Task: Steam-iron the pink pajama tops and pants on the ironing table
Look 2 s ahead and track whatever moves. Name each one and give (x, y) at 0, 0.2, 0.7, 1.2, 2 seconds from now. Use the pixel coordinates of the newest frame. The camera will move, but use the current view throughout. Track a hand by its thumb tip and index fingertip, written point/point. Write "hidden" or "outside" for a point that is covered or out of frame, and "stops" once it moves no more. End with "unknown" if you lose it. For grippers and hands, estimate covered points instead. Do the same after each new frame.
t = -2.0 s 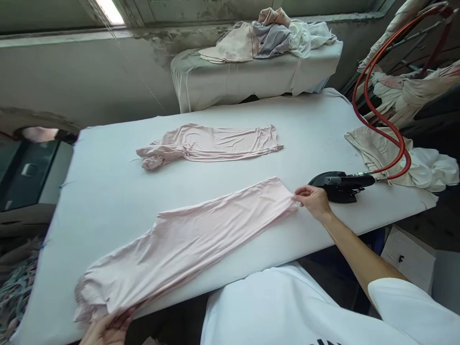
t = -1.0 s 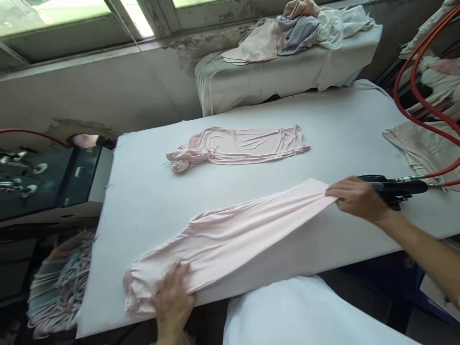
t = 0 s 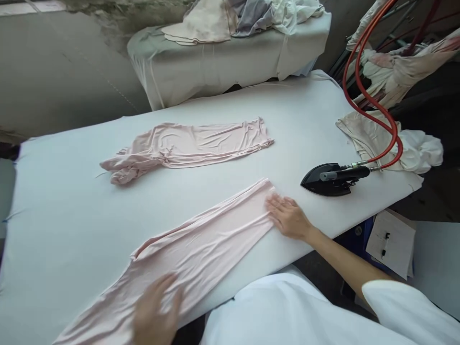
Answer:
pink pajama pants: (183, 264) (182, 264) (185, 263) (200, 273) (212, 253)
black steam iron: (329, 179) (329, 179) (284, 193) (191, 274) (261, 219)
left hand: (203, 276)/(203, 264) (285, 234)/(281, 209) (146, 280)/(137, 283) outside (245, 309)/(232, 254)
right hand: (280, 212)/(271, 202) (311, 188)/(308, 172) (282, 201)/(296, 197) (180, 291)/(206, 277) (250, 215)/(274, 216)

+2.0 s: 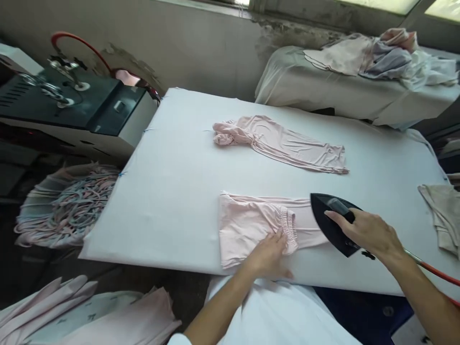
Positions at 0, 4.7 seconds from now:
pink pajama pants: (280, 144) (210, 238)
left hand: (296, 281)/(289, 236) (124, 256)/(120, 255)

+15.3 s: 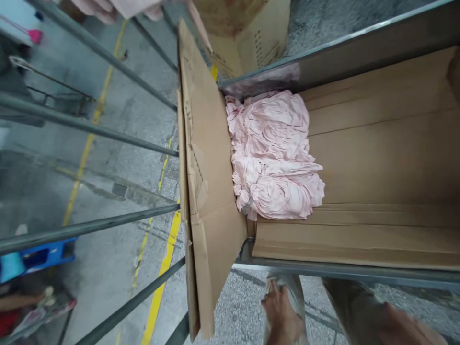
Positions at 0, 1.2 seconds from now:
bundle of pink garments: (277, 187) (299, 179)
left hand: (293, 325)/(285, 292) (296, 226)/(300, 226)
right hand: (364, 312)/(374, 313) (306, 196)/(310, 190)

